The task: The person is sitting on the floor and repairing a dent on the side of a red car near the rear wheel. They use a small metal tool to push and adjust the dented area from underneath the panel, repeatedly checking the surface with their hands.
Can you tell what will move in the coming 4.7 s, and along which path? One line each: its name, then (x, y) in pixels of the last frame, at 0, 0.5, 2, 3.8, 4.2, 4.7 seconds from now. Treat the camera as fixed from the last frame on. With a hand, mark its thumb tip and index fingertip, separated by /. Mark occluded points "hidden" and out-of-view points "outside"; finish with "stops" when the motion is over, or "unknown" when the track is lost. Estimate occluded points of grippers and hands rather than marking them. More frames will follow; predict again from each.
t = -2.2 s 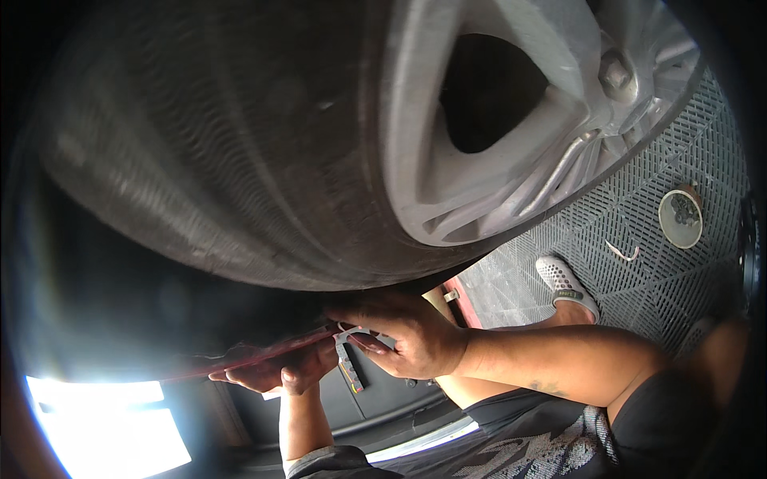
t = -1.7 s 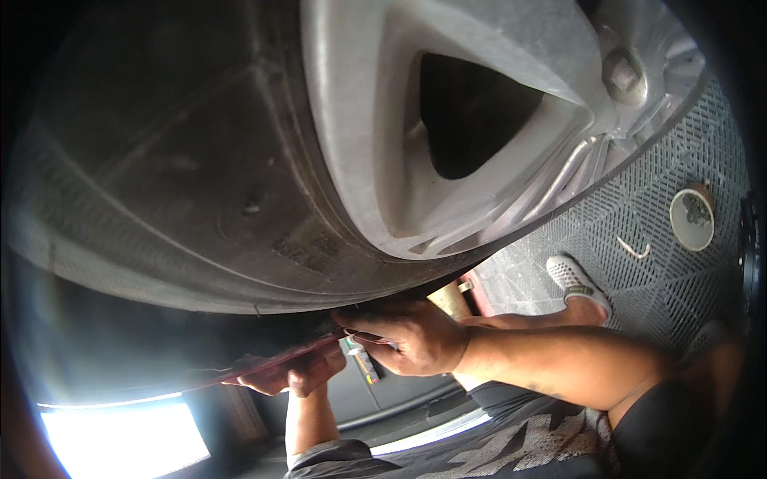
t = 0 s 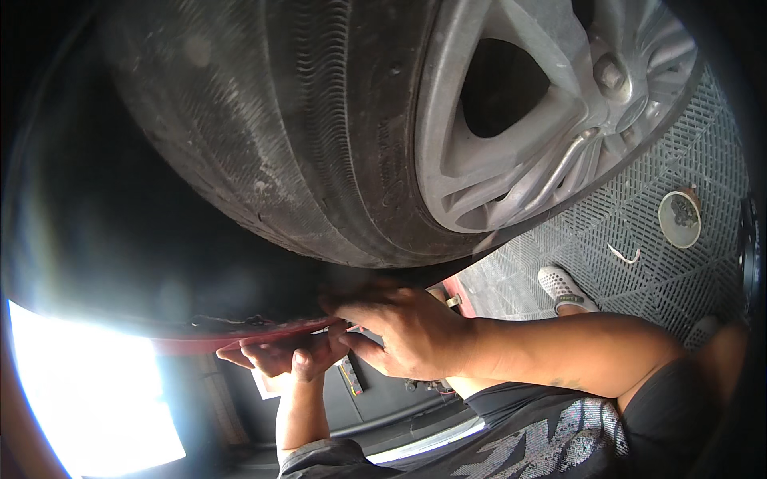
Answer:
left hand: (328, 302)/(332, 296) (317, 299)/(313, 301) (313, 335)/(265, 350) (328, 304)/(292, 311) (337, 313)/(303, 312) (438, 371)/(408, 376)
right hand: (349, 346)/(324, 303) (345, 354)/(336, 319) (339, 342)/(333, 317) (687, 216)/(692, 219) (679, 220)/(682, 220) (617, 293)/(617, 277)

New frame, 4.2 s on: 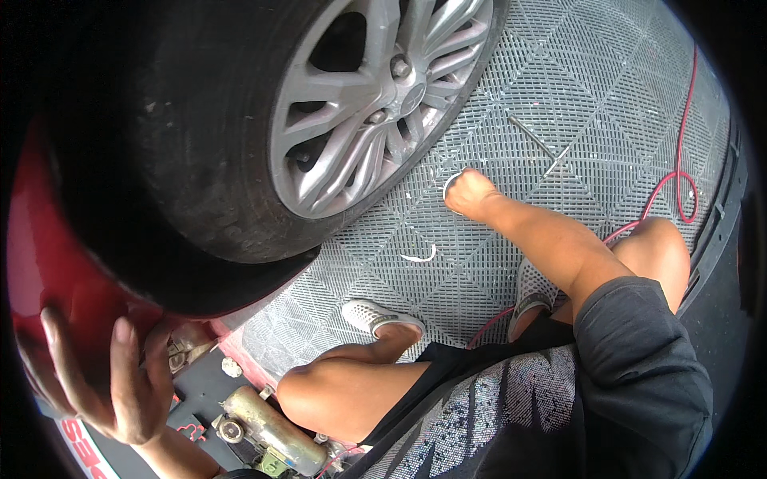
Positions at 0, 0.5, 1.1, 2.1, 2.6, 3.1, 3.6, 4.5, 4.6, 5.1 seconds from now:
small black plastic clip: hidden (431, 222) (358, 281) (231, 313) (153, 315) hidden hidden hidden hidden hidden
left hand: (150, 328)/(110, 311) (299, 355)/(268, 352) (360, 301)/(349, 284) (171, 352)/(66, 359) (144, 381)/(60, 388) (151, 380)/(65, 384) (152, 375)/(73, 378) (147, 376)/(62, 379) (147, 377)/(62, 380) (153, 366)/(65, 362)
right hand: (466, 203)/(469, 202) (438, 228)/(431, 222) (368, 285)/(364, 275) (235, 321)/(232, 303) (169, 317)/(156, 306) (164, 321)/(152, 325) (164, 329)/(156, 333) (165, 335)/(154, 338) (166, 337)/(156, 341) (162, 326)/(151, 336)

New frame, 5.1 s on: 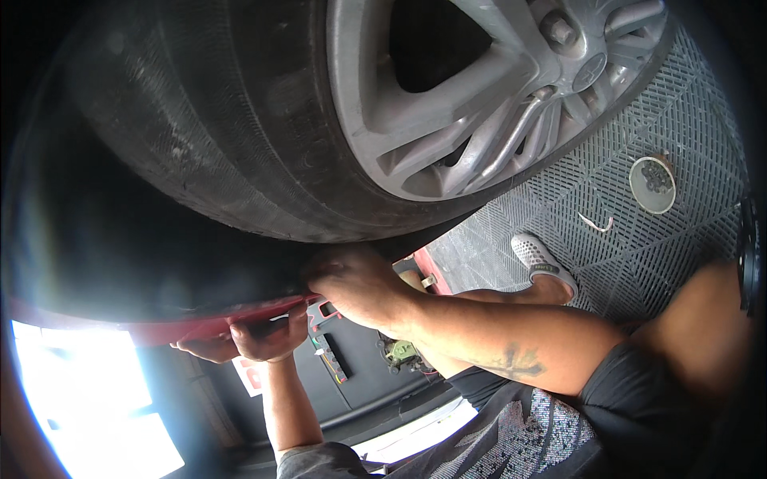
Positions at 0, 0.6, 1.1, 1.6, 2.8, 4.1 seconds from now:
small black plastic clip: hidden hidden hidden hidden (330, 280) (354, 363)
left hand: (303, 306)/(227, 320) (301, 304)/(228, 322) (302, 303)/(230, 323) (297, 307)/(225, 328) (306, 304)/(240, 326) (351, 362)/(340, 361)
right hand: (313, 282)/(304, 287) (317, 282)/(307, 286) (318, 281)/(310, 287) (317, 281)/(303, 284) (336, 285)/(338, 272) (361, 368)/(365, 359)

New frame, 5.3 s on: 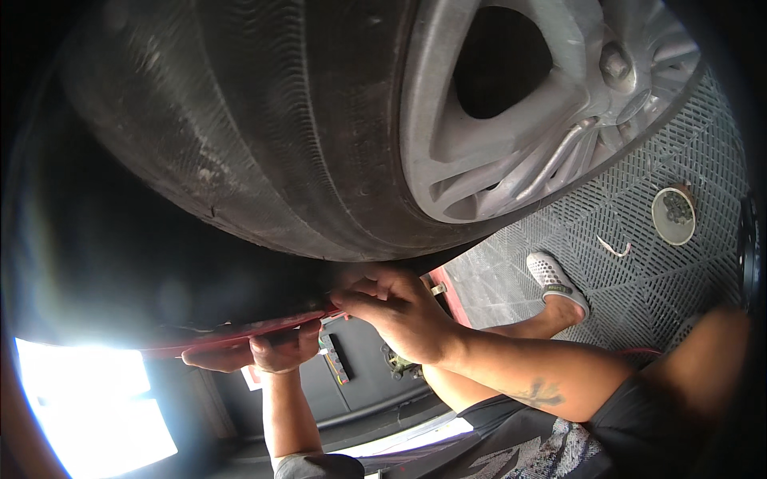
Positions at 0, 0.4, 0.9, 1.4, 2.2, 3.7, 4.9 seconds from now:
left hand: (321, 312)/(284, 326) (329, 325)/(275, 337) (319, 315)/(186, 348) stops
right hand: (332, 300)/(330, 303) (334, 301)/(330, 304) (338, 301)/(329, 294) (344, 289)/(335, 278) (336, 294)/(334, 291) (334, 289)/(324, 282) (332, 291)/(323, 293)

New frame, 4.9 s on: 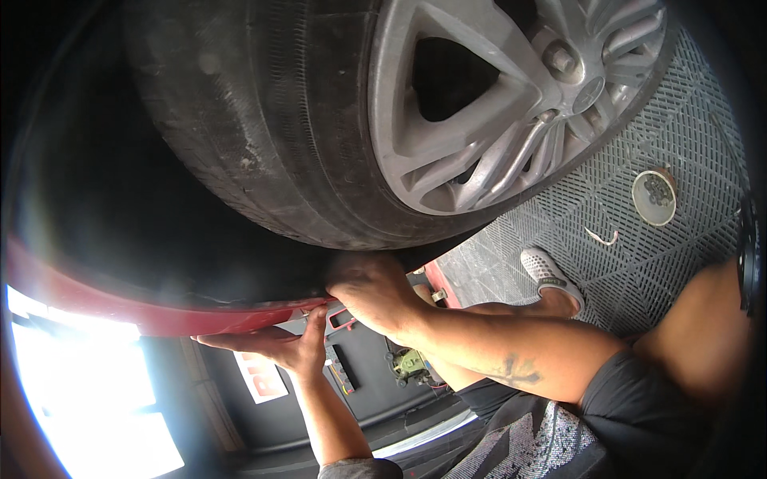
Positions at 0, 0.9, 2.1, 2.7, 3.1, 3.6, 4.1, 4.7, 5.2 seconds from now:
left hand: (322, 303)/(197, 340) (328, 302)/(200, 337) (309, 336)/(206, 332) (311, 330)/(220, 309) (253, 330)/(220, 318) (251, 292)/(220, 304) (248, 296)/(218, 312) (249, 294)/(219, 305) (256, 300)/(228, 307)
right hand: (333, 284)/(324, 286) (337, 283)/(335, 294) (353, 319)/(346, 297) (397, 300)/(396, 260) (522, 305)/(513, 255) (609, 281)/(612, 226) (422, 268)/(419, 221) (478, 313)/(472, 276) (376, 400)/(360, 382)

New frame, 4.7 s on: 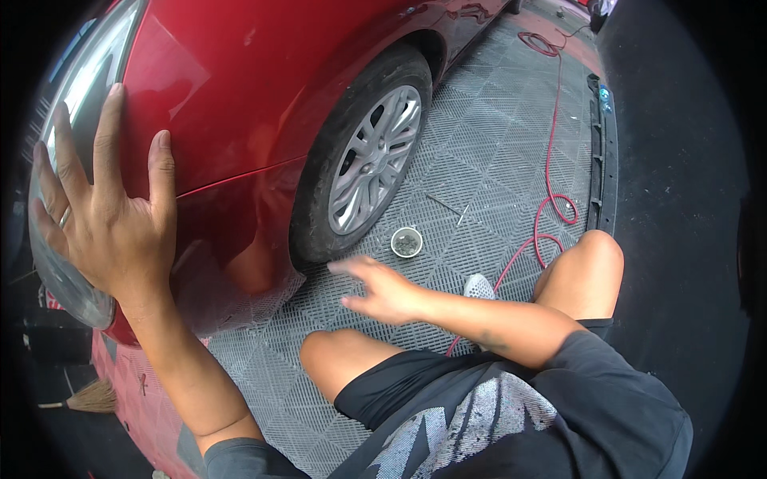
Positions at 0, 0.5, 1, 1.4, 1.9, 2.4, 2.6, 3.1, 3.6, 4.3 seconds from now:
left hand: (150, 138)/(123, 92) (140, 156)/(112, 114) (138, 163)/(110, 116) (131, 168)/(103, 126) (96, 187)/(63, 153) (439, 144)/(422, 126) (446, 112)/(417, 103) (427, 85)/(401, 76) (419, 87)/(401, 79) (429, 104)/(412, 77)
right hand: (342, 301)/(328, 264) (317, 420)/(275, 376) (510, 339)/(491, 282) (571, 339)/(579, 276) (548, 283)/(535, 229) (526, 225)/(488, 209) (542, 187)/(513, 179) (549, 148)/(525, 139) (540, 145)/(517, 135) (517, 165)/(490, 159)

